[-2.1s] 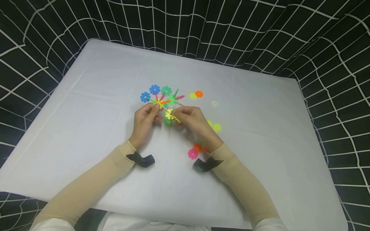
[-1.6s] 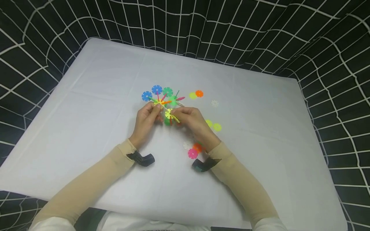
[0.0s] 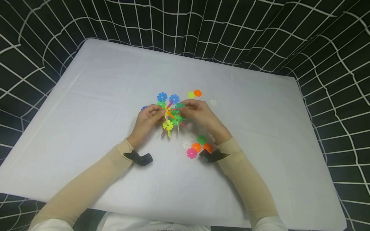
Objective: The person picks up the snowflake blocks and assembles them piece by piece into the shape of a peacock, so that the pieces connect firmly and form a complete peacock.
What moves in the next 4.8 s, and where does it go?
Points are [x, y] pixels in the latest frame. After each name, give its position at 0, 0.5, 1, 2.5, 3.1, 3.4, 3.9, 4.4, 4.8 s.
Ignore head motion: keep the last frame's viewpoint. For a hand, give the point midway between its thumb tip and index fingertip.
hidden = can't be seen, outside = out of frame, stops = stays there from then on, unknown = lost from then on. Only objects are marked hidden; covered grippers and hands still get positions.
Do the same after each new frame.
yellow snowflake block: [207, 123] [207, 123] [207, 122] [187, 107] [186, 108] [186, 108] [185, 108] [186, 114] [185, 115]
right hand: [183, 108] [205, 104] [208, 118] [191, 109] [191, 109] [191, 109] [188, 111] [187, 109] [184, 112]

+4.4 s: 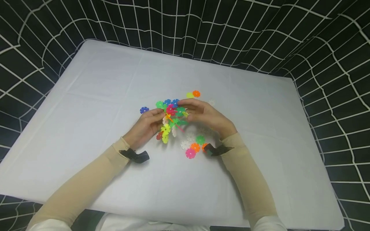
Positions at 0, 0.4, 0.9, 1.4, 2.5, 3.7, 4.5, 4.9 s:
white snowflake block: [211, 103] [211, 103] [211, 103] [211, 103] [211, 103] [211, 103] [212, 103] [199, 110]
right hand: [185, 109] [183, 112] [182, 111] [181, 111] [182, 111] [184, 111] [216, 103] [203, 109]

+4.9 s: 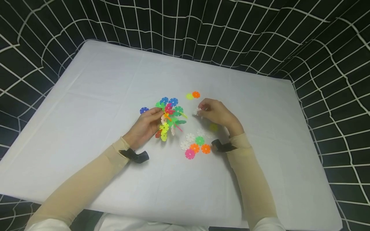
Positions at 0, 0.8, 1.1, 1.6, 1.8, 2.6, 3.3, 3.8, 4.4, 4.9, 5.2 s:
white snowflake block: [199, 110] [189, 108] [188, 108] [188, 109] [187, 109] [186, 111] [186, 112] [185, 109] [183, 107] [188, 114] [188, 115]
white snowflake block: [190, 138] [190, 138] [190, 138] [190, 138] [190, 138] [190, 138] [190, 138] [190, 138] [189, 138] [192, 112] [191, 107]
right hand: [203, 110] [192, 110] [192, 109] [193, 109] [192, 110] [190, 112] [190, 114] [190, 111] [191, 134] [194, 112] [193, 106]

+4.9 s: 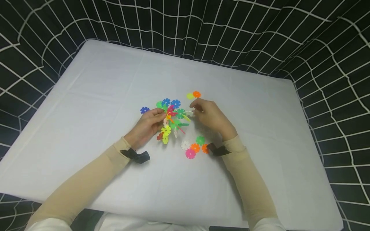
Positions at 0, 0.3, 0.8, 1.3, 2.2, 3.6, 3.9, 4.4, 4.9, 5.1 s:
multicolored snowflake block assembly: [172, 119] [172, 120] [173, 121] [172, 120] [172, 119] [175, 124] [175, 124] [176, 129] stops
yellow snowflake block: [187, 118] [187, 120] [186, 122] [185, 120] [186, 117] [188, 127] [188, 128] [188, 133] stops
white snowflake block: [188, 114] [189, 114] [189, 117] [188, 115] [188, 112] [191, 122] [192, 122] [193, 128] stops
white snowflake block: [193, 112] [192, 107] [187, 111] [186, 109] [186, 107] [190, 116] [190, 117] [191, 122] stops
white snowflake block: [201, 133] [201, 133] hidden hidden [198, 114] [186, 108] [186, 111] stops
left hand: [170, 116] [170, 117] [171, 117] [170, 116] [170, 115] [173, 120] [173, 121] [175, 124] stops
right hand: [195, 111] [194, 106] [190, 110] [188, 109] [200, 117] [190, 109] [189, 107] [185, 111] stops

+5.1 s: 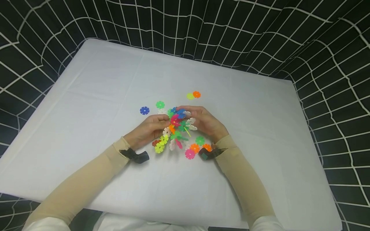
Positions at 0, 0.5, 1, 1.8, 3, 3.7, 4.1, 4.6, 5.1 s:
multicolored snowflake block assembly: [176, 129] [171, 118] [165, 110] [165, 109] [164, 107] [166, 110] [168, 114] [171, 118] [174, 122]
yellow snowflake block: [188, 132] [185, 114] [177, 102] hidden [175, 96] [178, 102] [181, 110] [185, 115] [188, 121]
white snowflake block: [193, 128] [186, 109] [176, 97] hidden hidden hidden hidden hidden [190, 116]
white snowflake block: [191, 121] [185, 104] [173, 93] hidden hidden hidden hidden hidden hidden
white snowflake block: [187, 114] [182, 101] [170, 91] hidden hidden hidden hidden hidden [184, 107]
white snowflake block: [184, 146] [184, 146] [184, 146] [184, 146] [184, 146] [183, 146] [185, 137] [188, 139] [188, 127]
left hand: [175, 125] [169, 115] [161, 108] [163, 111] [160, 111] [161, 112] [162, 115] [165, 118] [168, 122]
right hand: [185, 110] [189, 99] [172, 132] [172, 124] [187, 130] [185, 142] [188, 136] [192, 135] [196, 124]

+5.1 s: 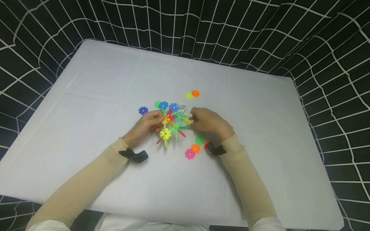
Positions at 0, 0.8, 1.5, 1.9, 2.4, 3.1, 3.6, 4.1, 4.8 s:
yellow snowflake block: [187, 121] [188, 129] [188, 130] [186, 129] [185, 128] [186, 128] [183, 128] [185, 128] [182, 130]
white snowflake block: [188, 116] [190, 123] [190, 125] [189, 124] [189, 124] [189, 124] [187, 124] [188, 123] [186, 126]
white snowflake block: [182, 107] [186, 113] [186, 114] [186, 115] [186, 115] [185, 113] [185, 115] [184, 112] [184, 116]
white snowflake block: [186, 126] [186, 107] [185, 109] [186, 108] [185, 108] [183, 107] [184, 109] [183, 106] [183, 109]
right hand: [194, 123] [189, 107] [187, 109] [187, 109] [187, 109] [186, 108] [187, 109] [186, 107] [185, 111]

